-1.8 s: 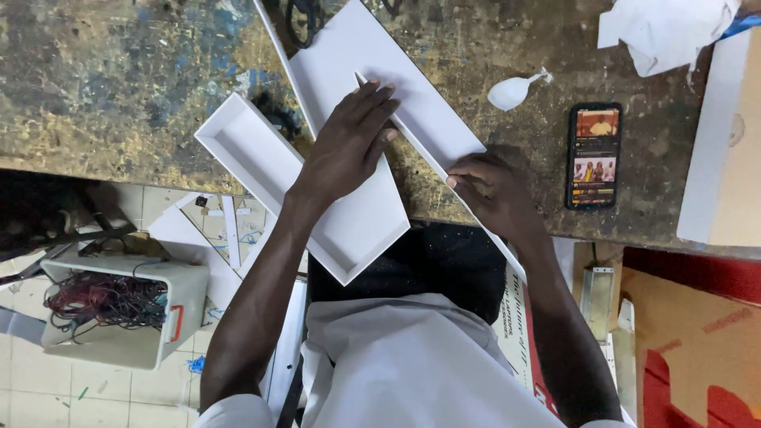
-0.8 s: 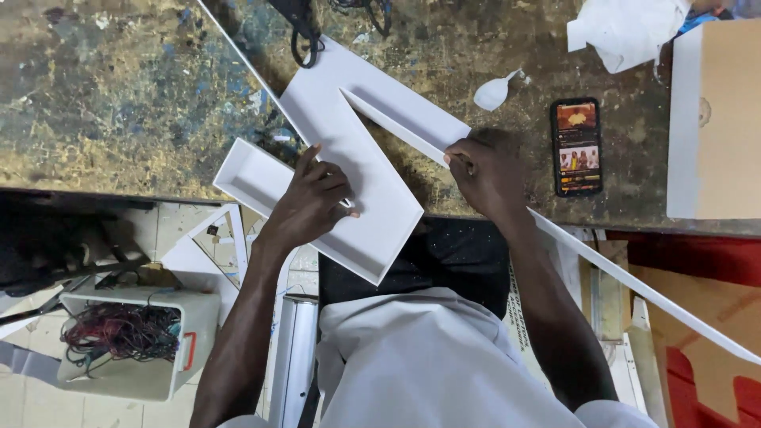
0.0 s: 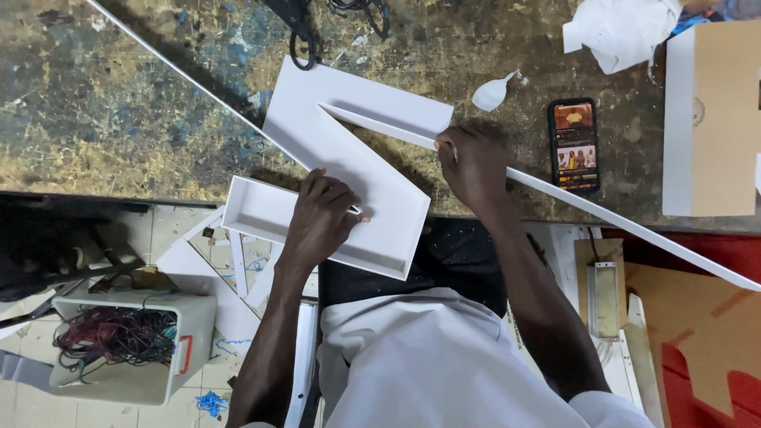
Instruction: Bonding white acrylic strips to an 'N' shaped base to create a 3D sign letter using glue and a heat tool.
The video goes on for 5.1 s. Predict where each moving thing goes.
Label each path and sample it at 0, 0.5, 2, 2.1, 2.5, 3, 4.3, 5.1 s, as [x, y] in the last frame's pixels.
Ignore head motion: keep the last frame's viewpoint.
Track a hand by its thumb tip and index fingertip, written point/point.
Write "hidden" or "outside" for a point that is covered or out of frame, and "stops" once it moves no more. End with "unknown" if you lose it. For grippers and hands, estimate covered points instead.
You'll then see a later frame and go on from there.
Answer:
white acrylic letter N: [339, 164] [316, 156] [316, 149] [314, 148] [316, 148] [312, 155] [318, 157] [318, 157]
long white acrylic strip: [541, 185] [517, 174] [504, 155] [502, 153] [501, 152] [506, 164] [532, 167] [516, 170]
left hand: [365, 216]/[359, 203] [343, 207]/[337, 194] [384, 142]/[392, 119] [382, 139]/[391, 118] [383, 142]/[391, 121] [383, 144]/[391, 122] [417, 157]/[422, 142] [360, 79]/[352, 63]
right hand: [440, 137]/[436, 139] [413, 133]/[409, 131] [429, 124]/[416, 125] [429, 126]/[415, 127] [428, 123]/[413, 121] [428, 129]/[414, 124] [464, 168]/[477, 173] [449, 140]/[468, 169]

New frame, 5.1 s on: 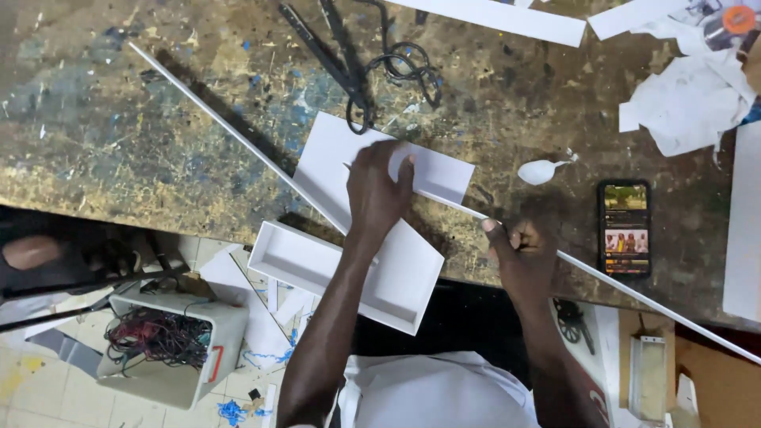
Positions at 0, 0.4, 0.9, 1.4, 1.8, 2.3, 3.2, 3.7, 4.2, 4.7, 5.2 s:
long white acrylic strip: [559, 254] [554, 253] [574, 264] [580, 267] [580, 267] [580, 267] [580, 267] [571, 260] [564, 257] [585, 268] [587, 268]
black corded flat iron heat tool: [337, 57] [332, 49] [366, 20] [517, 129] [479, 169] [553, 143] [694, 138] [583, 162] [528, 202] [528, 211] [518, 211]
small white glue bottle: [537, 171] [537, 171] [537, 171] [537, 171] [537, 171] [537, 171] [583, 147] [580, 147] stops
left hand: [410, 157]/[403, 141] [373, 107]/[346, 72] [361, 122]/[353, 96] [397, 186]/[417, 187] [390, 143]/[412, 168] [473, 167]/[505, 173] [585, 159]/[615, 126] [467, 211]/[482, 201] [440, 207]/[451, 206] [435, 208]/[451, 204] [442, 205]/[454, 202]
right hand: [491, 221]/[508, 252] [470, 210]/[487, 242] [471, 220]/[479, 225] [485, 180]/[470, 116] [472, 205]/[474, 126] [534, 165]/[568, 105] [666, 172]/[714, 101] [553, 199]/[578, 139] [501, 217]/[520, 173] [501, 223]/[504, 200] [502, 224]/[505, 189]

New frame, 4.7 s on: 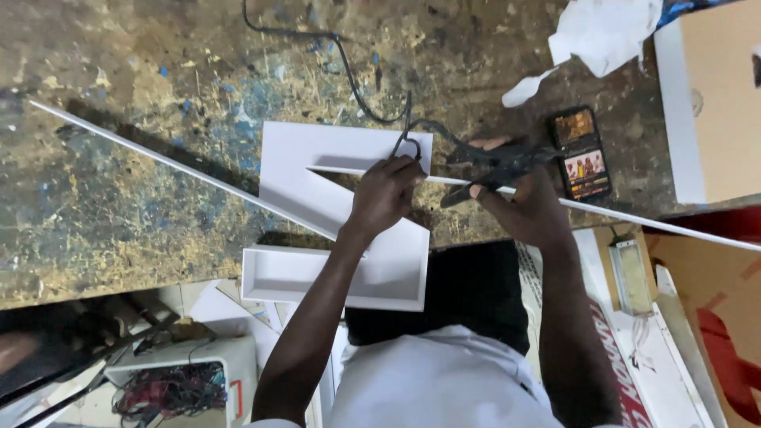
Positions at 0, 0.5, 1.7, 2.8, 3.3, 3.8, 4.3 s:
long white acrylic strip: [559, 202] [560, 202] [533, 198] [528, 198] [523, 200] [532, 198] [542, 200]
black corded flat iron heat tool: [497, 166] [489, 171] [478, 173] [461, 161] [458, 170] [461, 179] [452, 173]
left hand: [409, 187]/[423, 179] [415, 182]/[426, 177] [416, 171]/[421, 172] [414, 167]/[415, 159] [416, 173]/[417, 163] [413, 180]/[433, 147] [411, 187]/[436, 155]
right hand: [476, 185]/[474, 163] [478, 185]/[472, 152] [448, 197]/[468, 147] [434, 188]/[451, 136] [434, 190]/[449, 145] [429, 199]/[447, 154] [429, 195]/[435, 156]

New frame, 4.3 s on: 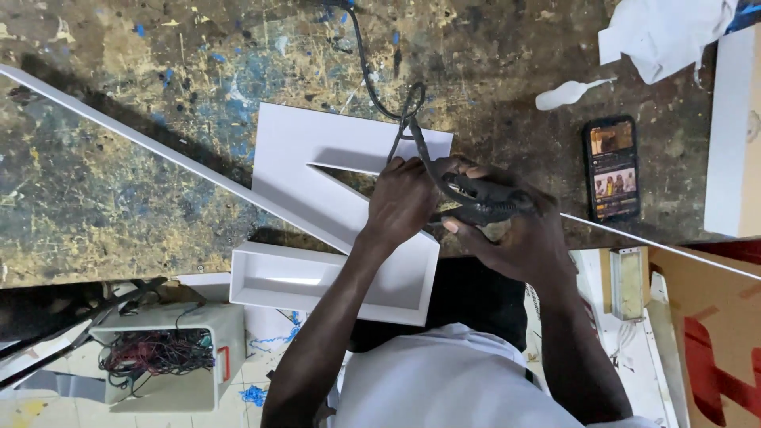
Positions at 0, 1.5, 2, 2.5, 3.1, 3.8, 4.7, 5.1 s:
long white acrylic strip: [562, 215] [565, 220] [571, 229] [572, 228] [574, 228] [574, 229] [574, 229] [577, 234]
left hand: [423, 192]/[454, 161] [437, 190]/[439, 181] [431, 187]/[446, 172] [429, 188]/[444, 168] stops

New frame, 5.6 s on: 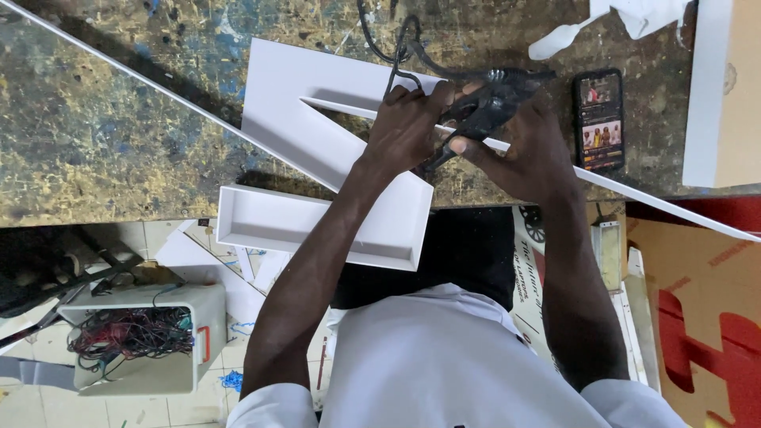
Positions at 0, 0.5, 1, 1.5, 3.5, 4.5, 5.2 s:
white acrylic letter N: [333, 152] [330, 152] [332, 156] [331, 153] [325, 165] [267, 104] [243, 108]
long white acrylic strip: [571, 170] [570, 170] [570, 172] [570, 169] [536, 168] [545, 199] [512, 205]
left hand: [429, 119]/[449, 94] [432, 130]/[450, 96] [429, 125]/[451, 96] [442, 130]/[452, 100] [375, 139]/[353, 114] [312, 129]/[332, 101] [319, 198]/[322, 180]

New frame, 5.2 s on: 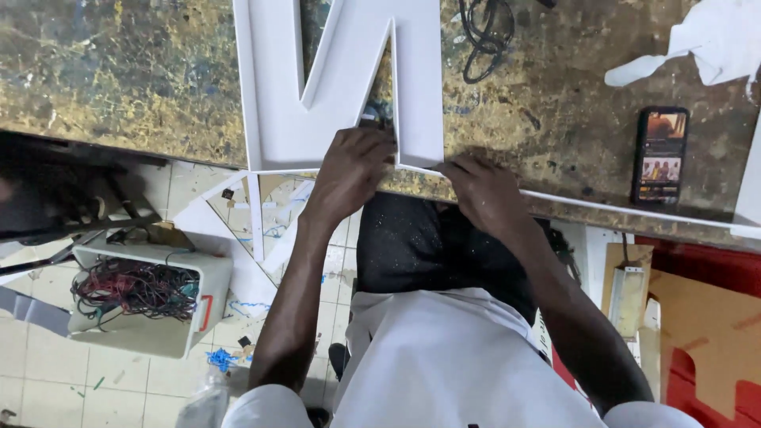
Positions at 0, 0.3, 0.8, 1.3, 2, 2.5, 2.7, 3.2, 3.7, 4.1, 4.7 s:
white acrylic letter N: [342, 65] [361, 62] [407, 71] [411, 67] stops
long white acrylic strip: [583, 203] [546, 250] [586, 235] [550, 242] [551, 232] stops
left hand: [389, 167]/[398, 149] [427, 148]/[431, 133] [481, 123]/[498, 118] [488, 125]/[497, 117] [510, 122]/[499, 116] [496, 123]/[498, 116] [498, 121]/[498, 117] [497, 119]/[501, 116] [502, 116]/[497, 116] stops
right hand: [444, 179]/[442, 173] [468, 189]/[464, 170] [525, 182]/[516, 154] [508, 162]/[502, 138] [509, 163]/[501, 143] [506, 165]/[501, 148] [507, 165]/[500, 140] [505, 165]/[503, 150] stops

